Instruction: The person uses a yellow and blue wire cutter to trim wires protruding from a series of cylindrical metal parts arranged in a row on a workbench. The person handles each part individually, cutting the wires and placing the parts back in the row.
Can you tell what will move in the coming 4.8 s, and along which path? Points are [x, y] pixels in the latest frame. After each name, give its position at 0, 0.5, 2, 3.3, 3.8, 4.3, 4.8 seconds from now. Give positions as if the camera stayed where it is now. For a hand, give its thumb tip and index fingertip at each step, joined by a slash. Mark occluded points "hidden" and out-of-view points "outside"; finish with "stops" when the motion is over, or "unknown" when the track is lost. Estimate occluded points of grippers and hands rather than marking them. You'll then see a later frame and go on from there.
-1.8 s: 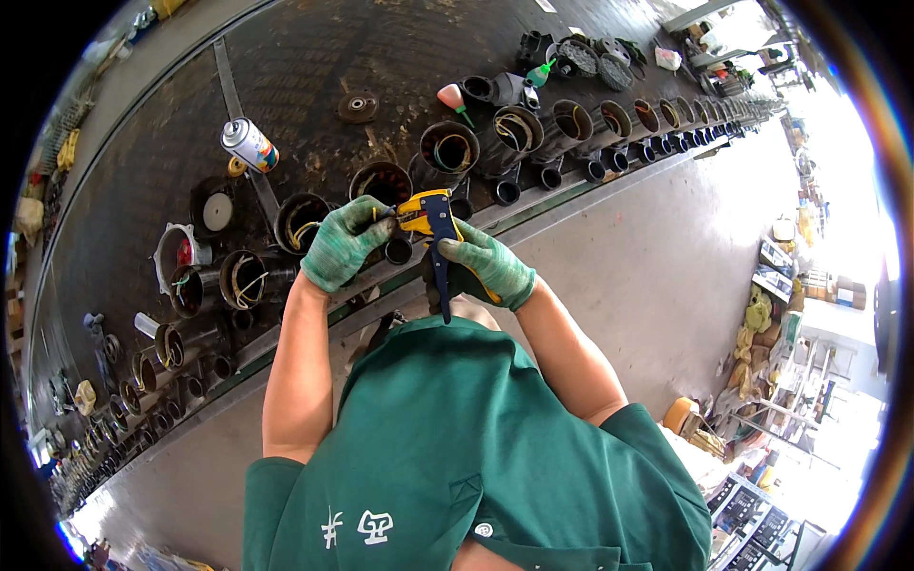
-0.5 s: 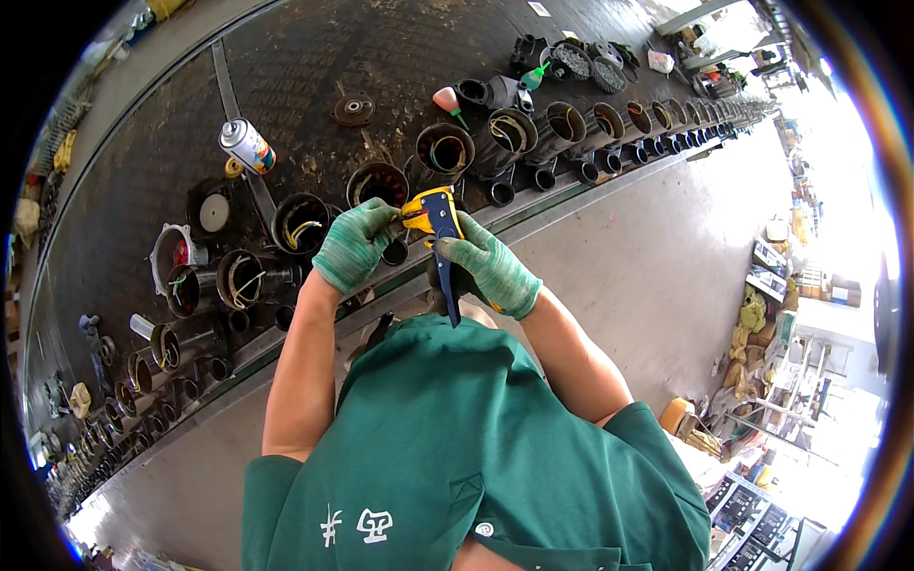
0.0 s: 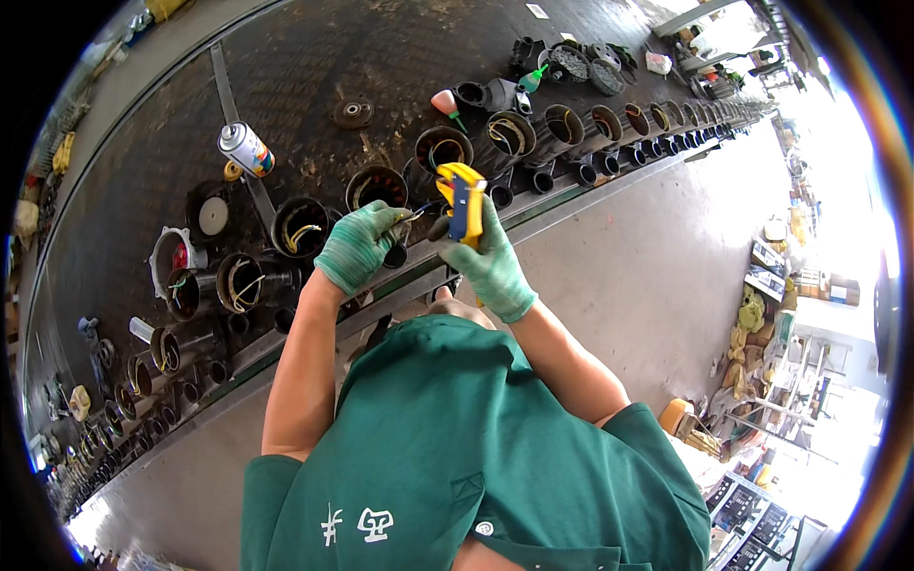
yellow and blue wire cutter: [463, 204] [398, 202] [441, 232] [521, 184] [513, 179] [517, 187] [501, 181]
motor lead wires: [411, 216] hidden [387, 216] hidden [356, 200] stops
left hand: [402, 229]/[406, 214] [393, 240]/[403, 226] [392, 226]/[395, 216] [436, 160]/[428, 148] [452, 170]/[451, 153] [450, 157]/[457, 145] [453, 164]/[452, 153]
right hand: [440, 249]/[452, 186] [415, 229]/[407, 171] [447, 236]/[427, 231] [527, 195]/[504, 182] [514, 191]/[494, 174] [518, 199]/[499, 180] [504, 201]/[487, 170]

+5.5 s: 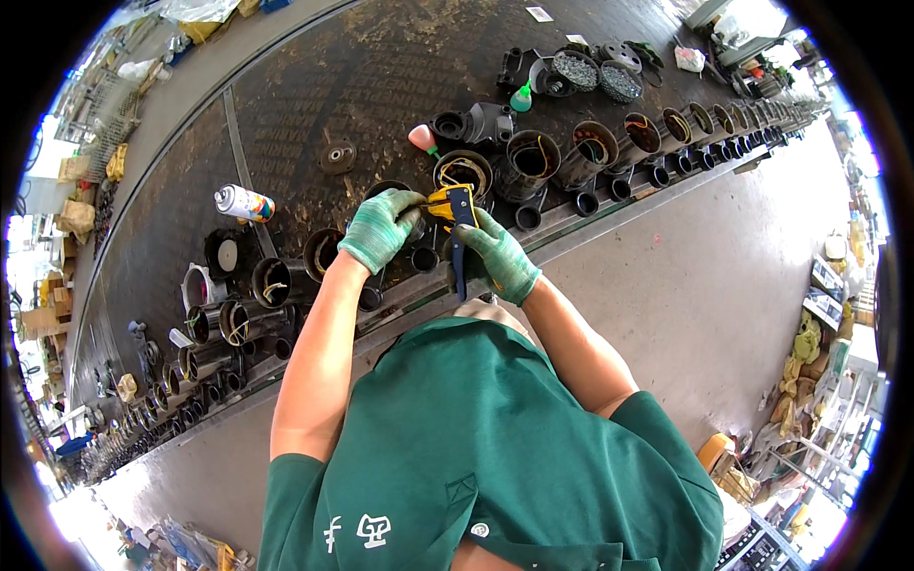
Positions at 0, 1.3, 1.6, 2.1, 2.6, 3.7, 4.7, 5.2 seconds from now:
yellow and blue wire cutter: [458, 217] [471, 231] [478, 235] [473, 243] [456, 244] [446, 239] [472, 247] [457, 248]
motor lead wires: [418, 204] [400, 206] [395, 206] [393, 208] [404, 215] [402, 213] [392, 208] [410, 213]
left hand: [416, 214]/[419, 199] [403, 215]/[399, 178] [379, 225]/[367, 202] [386, 229]/[382, 221] [405, 238]/[409, 228] [402, 234]/[406, 226] [382, 216]/[376, 211] [408, 240]/[414, 230]
right hand: [458, 227]/[451, 214] [465, 251]/[458, 224] [474, 253]/[468, 230] [470, 264]/[465, 236] [459, 272]/[448, 235] [445, 255]/[437, 236] [470, 265]/[463, 239] [456, 281]/[451, 240]

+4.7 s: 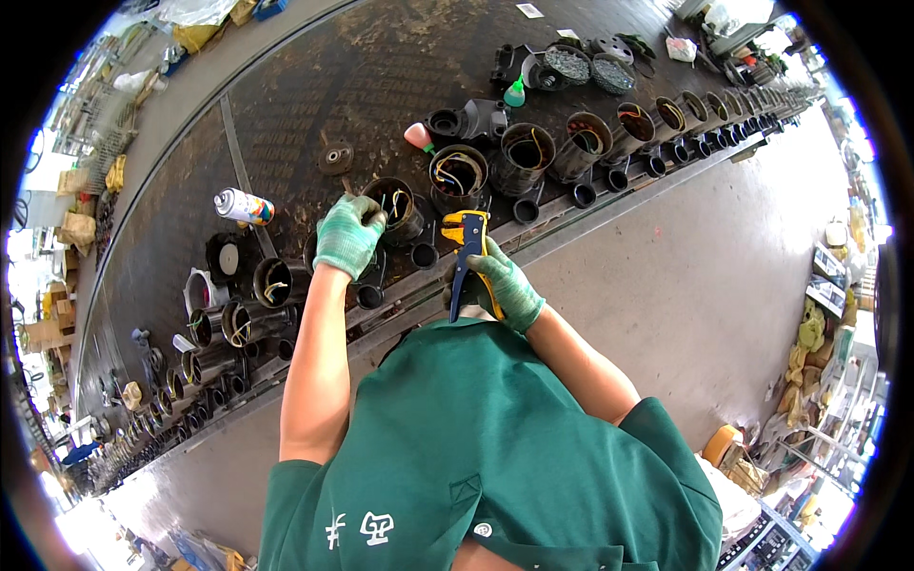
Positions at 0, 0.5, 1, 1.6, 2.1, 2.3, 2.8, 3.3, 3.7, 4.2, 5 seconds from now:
yellow and blue wire cutter: [470, 241] [456, 242] [452, 239] [477, 242] [502, 236] [516, 230] [487, 152] [485, 145] [493, 147] [505, 113] [445, 139]
motor lead wires: [390, 206] [407, 210] [406, 210] [410, 210] hidden hidden hidden hidden hidden hidden [379, 205]
motor lead wires: [456, 171] [456, 171] [456, 171] [456, 171] [460, 171] [459, 177] [441, 149] [450, 149] [463, 155] [459, 153] [437, 163]
left hand: [380, 214]/[374, 209] [407, 236]/[412, 226] [411, 238]/[414, 226] [415, 235]/[415, 221] [442, 185]/[450, 172] [448, 178]/[448, 173] [434, 152]/[432, 149] [445, 154]/[441, 148] [454, 157]/[455, 150] [450, 140]/[452, 139] [429, 138]/[427, 126]
right hand: [469, 259]/[461, 233] [456, 275]/[449, 235] [454, 263]/[443, 236] [480, 266]/[466, 235] [503, 263]/[489, 231] [517, 258]/[502, 226] [491, 173]/[479, 153] [492, 168]/[477, 146] [504, 168]/[491, 147] [497, 150]/[491, 117] [457, 160]/[454, 132]

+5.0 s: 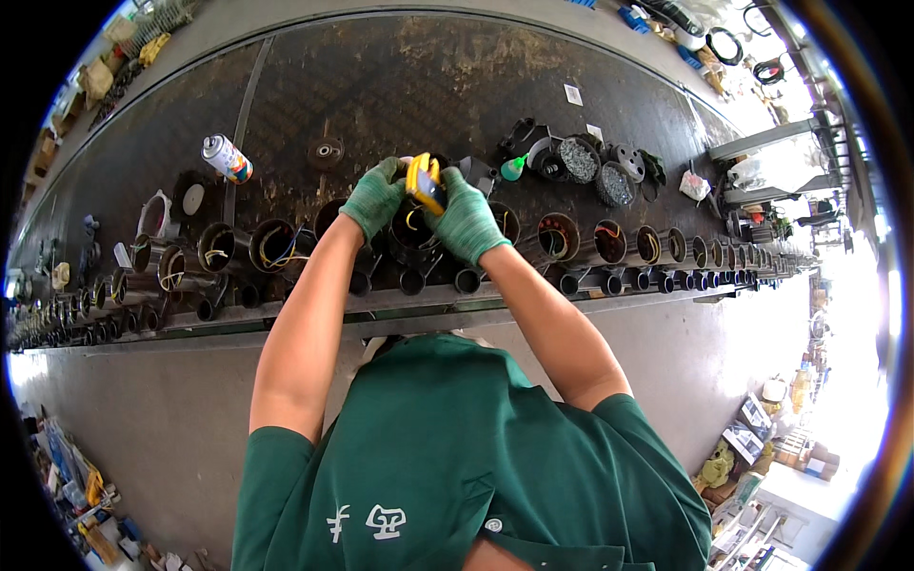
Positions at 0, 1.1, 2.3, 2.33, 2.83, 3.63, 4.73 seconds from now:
yellow and blue wire cutter: [426, 186] [465, 198] [388, 222] [388, 221] [405, 207] [455, 158] [466, 192]
motor lead wires: [408, 204] [421, 192] [405, 191] [405, 190] [415, 193] [432, 199] [425, 188]
left hand: [413, 177]/[418, 165] [422, 196]/[420, 188] [409, 169]/[413, 173] [410, 170]/[416, 172] [411, 166]/[417, 174] [427, 201]/[435, 193] [423, 197]/[425, 185]
right hand: [427, 210]/[437, 182] [467, 206]/[452, 202] [412, 238]/[414, 213] [412, 237]/[414, 213] [411, 229]/[417, 204] [444, 187]/[436, 172] [472, 200]/[459, 201]

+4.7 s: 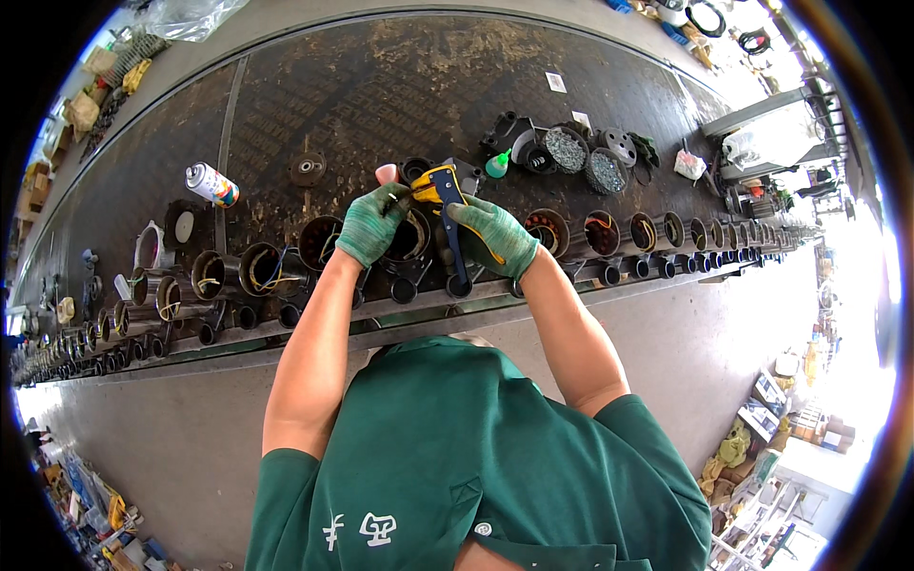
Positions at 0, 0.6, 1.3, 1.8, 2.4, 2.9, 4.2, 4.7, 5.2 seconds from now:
yellow and blue wire cutter: [446, 197] [512, 187] [557, 242] [545, 239] [502, 260] [493, 275] [513, 288] [521, 280] [524, 233]
motor lead wires: [404, 197] [404, 205] [401, 223] stops
motor lead wires: hidden hidden [471, 227] [464, 227] [477, 243] [472, 247] [486, 234] [493, 234] [498, 246]
left hand: [405, 204]/[406, 192] [408, 205]/[405, 193] [454, 220]/[452, 203] [451, 223]/[450, 214] [457, 252]/[464, 241] [455, 259]/[465, 246] [487, 233]/[470, 223] [488, 233]/[489, 221] [482, 254]/[493, 242]
right hand: [452, 205]/[440, 206] [511, 205]/[497, 192] [550, 258]/[544, 239] [538, 257]/[530, 237] [495, 293]/[494, 253] [487, 300]/[476, 275] [504, 306]/[500, 286] [511, 299]/[512, 272] [492, 250]/[532, 219]

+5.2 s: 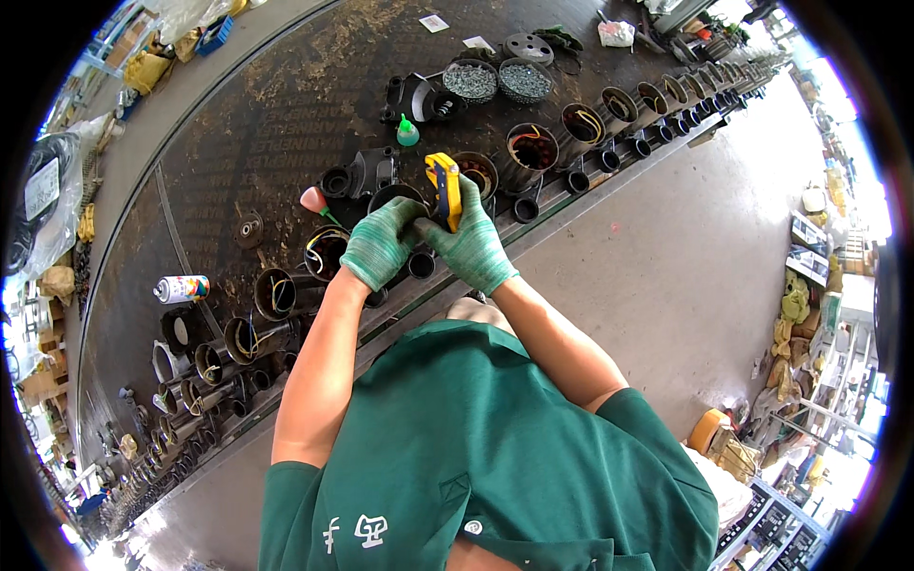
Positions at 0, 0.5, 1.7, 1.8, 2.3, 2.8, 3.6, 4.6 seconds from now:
yellow and blue wire cutter: [446, 191] [462, 193] [470, 241] [474, 240] [474, 242] [477, 242] [449, 255] [430, 255]
left hand: [419, 231]/[424, 213] [419, 230]/[420, 216] [418, 232]/[420, 220] [401, 227]/[415, 218] [388, 207]/[384, 196] [372, 208]/[375, 211] [389, 230]/[390, 219] [392, 246]/[394, 232]
right hand: [422, 224]/[448, 172] [442, 225]/[452, 189] [472, 261]/[454, 238] [474, 265]/[460, 240] [470, 269]/[460, 235] [471, 267]/[464, 237] [446, 287]/[442, 243] [417, 280]/[422, 249]

